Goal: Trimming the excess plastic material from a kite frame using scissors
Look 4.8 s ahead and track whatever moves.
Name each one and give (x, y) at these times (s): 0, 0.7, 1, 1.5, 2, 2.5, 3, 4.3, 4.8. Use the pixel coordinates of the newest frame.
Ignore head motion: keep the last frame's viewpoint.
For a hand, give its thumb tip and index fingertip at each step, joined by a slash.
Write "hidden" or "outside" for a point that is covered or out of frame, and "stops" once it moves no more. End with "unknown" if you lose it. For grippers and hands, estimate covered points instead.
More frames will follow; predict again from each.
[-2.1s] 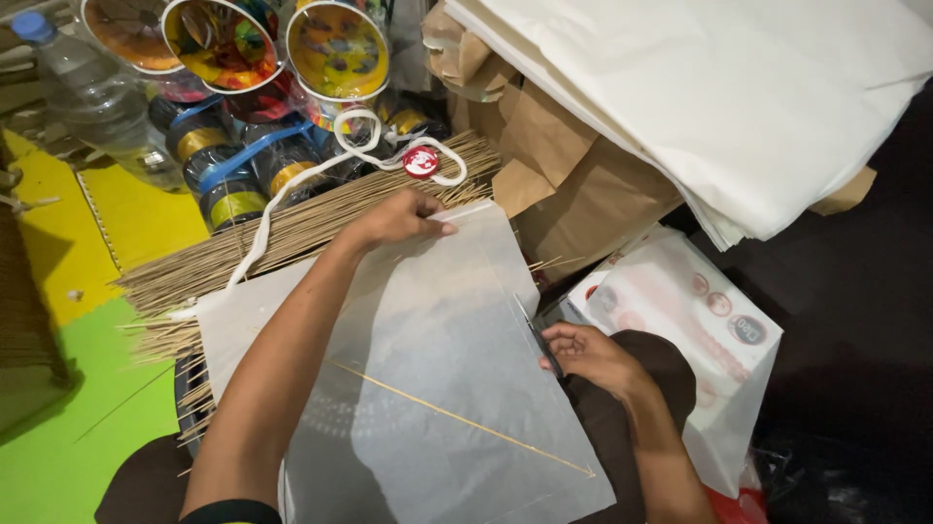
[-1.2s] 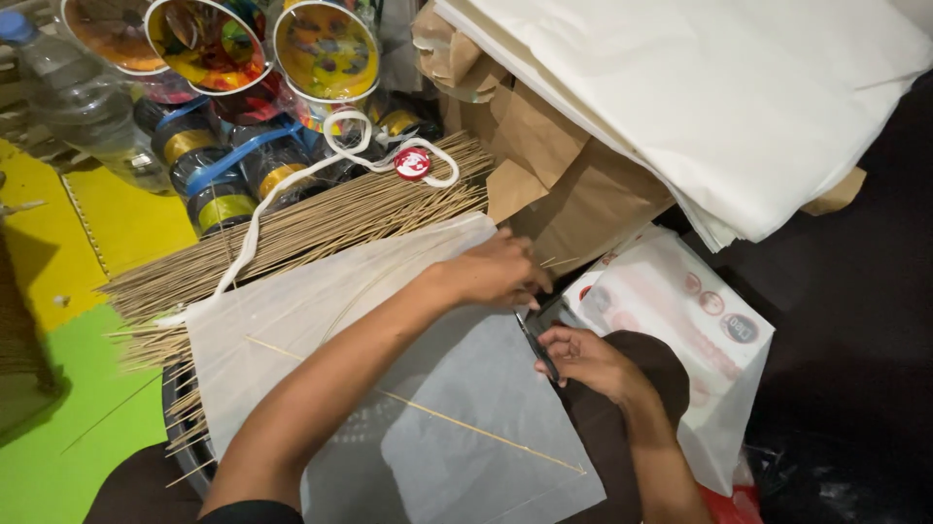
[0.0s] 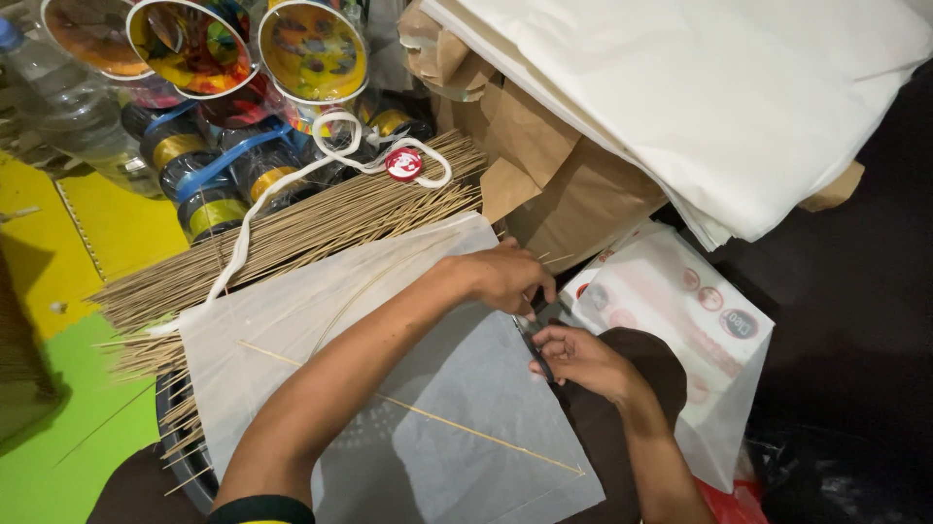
left hand: (534, 319)/(547, 303) (535, 314)/(553, 303) (531, 313)/(551, 302) (532, 314)/(552, 303) (533, 312)/(553, 301) (534, 313)/(554, 302) (535, 312)/(554, 302) (509, 232)/(513, 205) (430, 244)/(419, 225)
right hand: (532, 369)/(531, 350) (531, 369)/(530, 350) (533, 367)/(531, 350) (533, 368)/(532, 350) (535, 365)/(534, 348) (535, 360)/(534, 345) stops

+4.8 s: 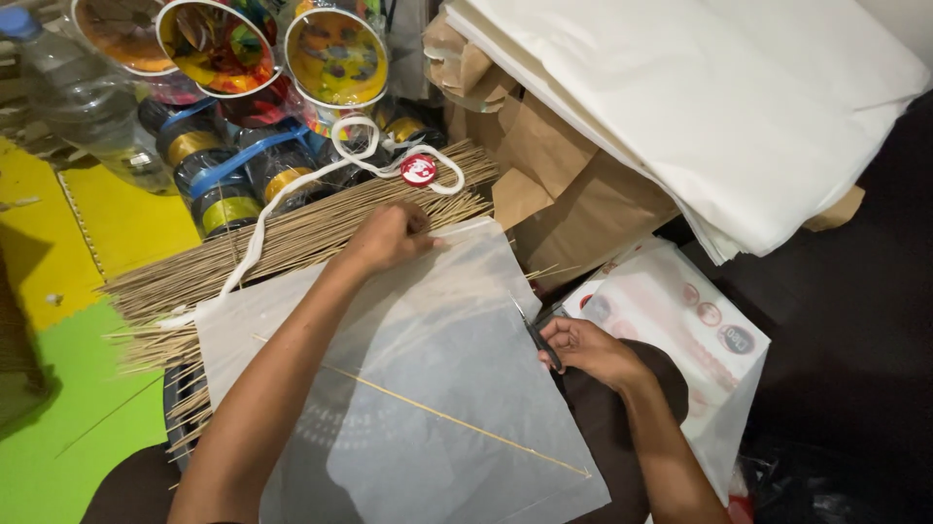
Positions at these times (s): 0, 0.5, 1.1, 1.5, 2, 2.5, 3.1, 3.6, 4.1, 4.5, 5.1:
left hand: (440, 248)/(429, 228) (432, 252)/(421, 239) (430, 250)/(431, 243) (428, 250)/(428, 248) (427, 252)/(427, 251) (429, 252)/(426, 251) (431, 257)/(429, 254) stops

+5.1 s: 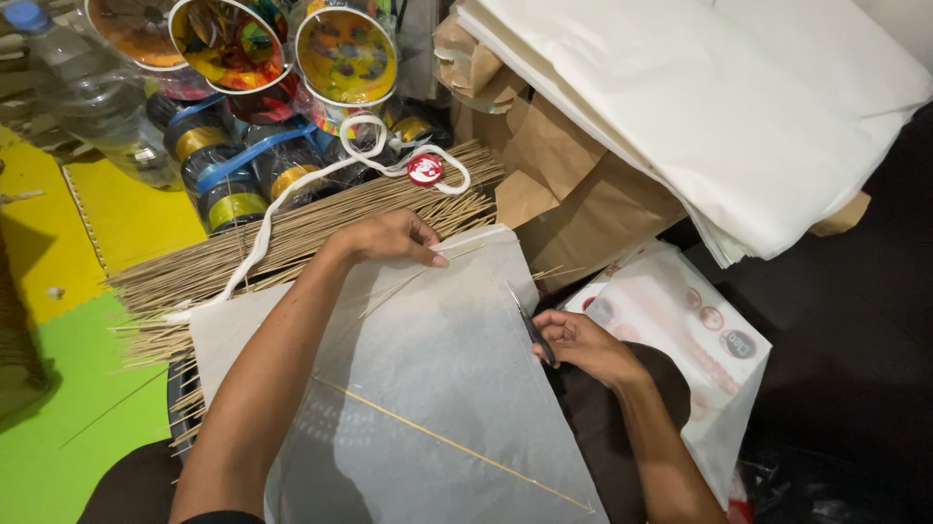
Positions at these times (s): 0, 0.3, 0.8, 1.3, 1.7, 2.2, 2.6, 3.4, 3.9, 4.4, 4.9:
black-handled scissors: (531, 327) (531, 325) (530, 324) (529, 322) (528, 319) (528, 318) (528, 318) (528, 313) stops
right hand: (535, 350)/(531, 334) (535, 349)/(531, 333) (535, 346)/(528, 330) (532, 343)/(528, 327) (531, 342)/(528, 323) (529, 342)/(526, 324) (530, 339)/(527, 321) (527, 337)/(522, 316) stops

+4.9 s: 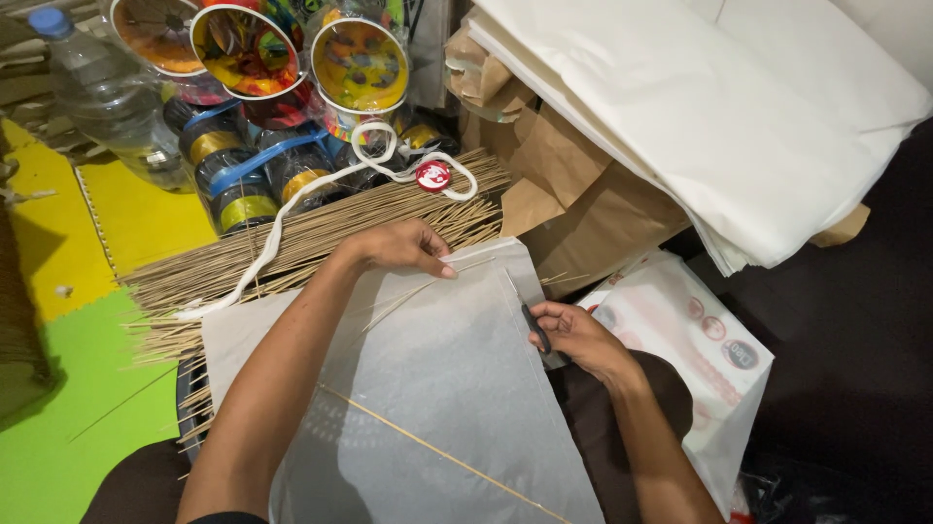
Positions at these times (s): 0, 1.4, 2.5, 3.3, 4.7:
black-handled scissors: (529, 316) (527, 308) (524, 303) (521, 293) (518, 286)
right hand: (528, 338)/(527, 318) (526, 327)/(524, 310) (522, 326)/(519, 304) (522, 317)/(518, 298) (521, 309)/(517, 290)

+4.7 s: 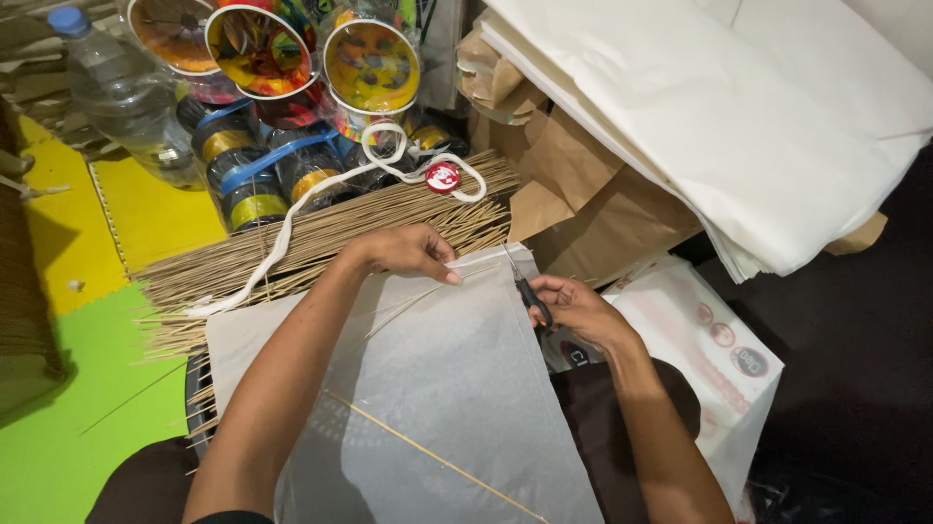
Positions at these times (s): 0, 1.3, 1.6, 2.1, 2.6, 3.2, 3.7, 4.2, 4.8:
translucent plastic kite with bamboo frame: (401, 419) (400, 420) (400, 420) (399, 422) (399, 421) (404, 408) (395, 385) (388, 387) (385, 387)
black-handled scissors: (525, 288) (528, 284) (528, 278) (531, 275) (533, 273) (551, 277) (570, 304) (565, 346) (567, 348)
left hand: (457, 281)/(453, 279) (457, 284)/(457, 281) (456, 284)/(456, 281) (456, 285)/(455, 282) (456, 283)/(454, 281) (444, 261)/(445, 248) (417, 233)/(421, 207) (518, 412)/(531, 356) (504, 423)/(519, 357)
right hand: (528, 312)/(523, 293) (530, 306)/(523, 290) (532, 302)/(527, 285) (536, 286)/(524, 282) (539, 284)/(532, 275) (545, 296)/(542, 277) (557, 329)/(561, 295) (549, 374)/(555, 336) (551, 374)/(557, 342)

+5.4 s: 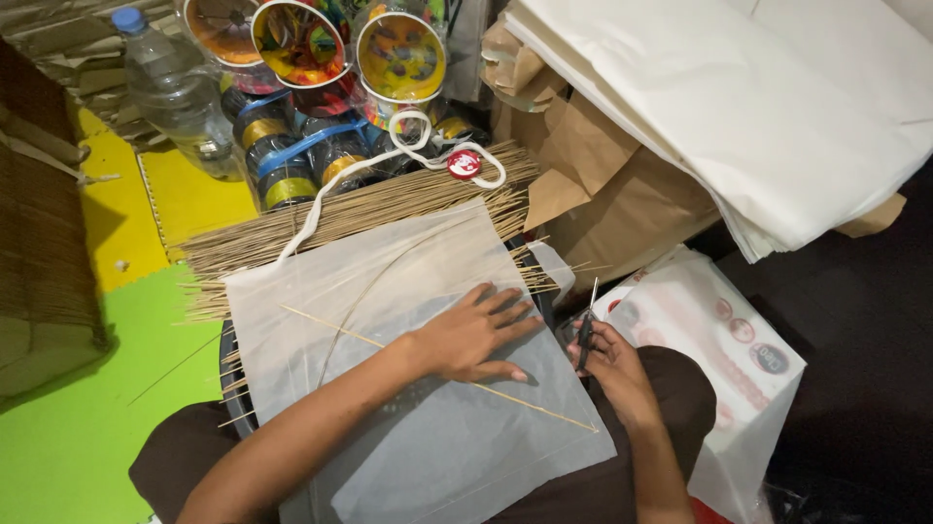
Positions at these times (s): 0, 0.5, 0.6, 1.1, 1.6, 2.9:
black-handled scissors: (586, 326) (588, 325) (588, 325) (597, 321) (537, 291) (584, 347)
left hand: (525, 380)/(539, 322) (528, 374)/(535, 320) (531, 364)/(537, 314) (501, 288)/(500, 289) (383, 215)/(417, 257) (343, 347)/(338, 339)
right hand: (570, 347)/(575, 324) (570, 348)/(577, 324) (571, 348)/(577, 324) (579, 340)/(584, 321) (530, 320)/(542, 280) (565, 374)/(585, 330)

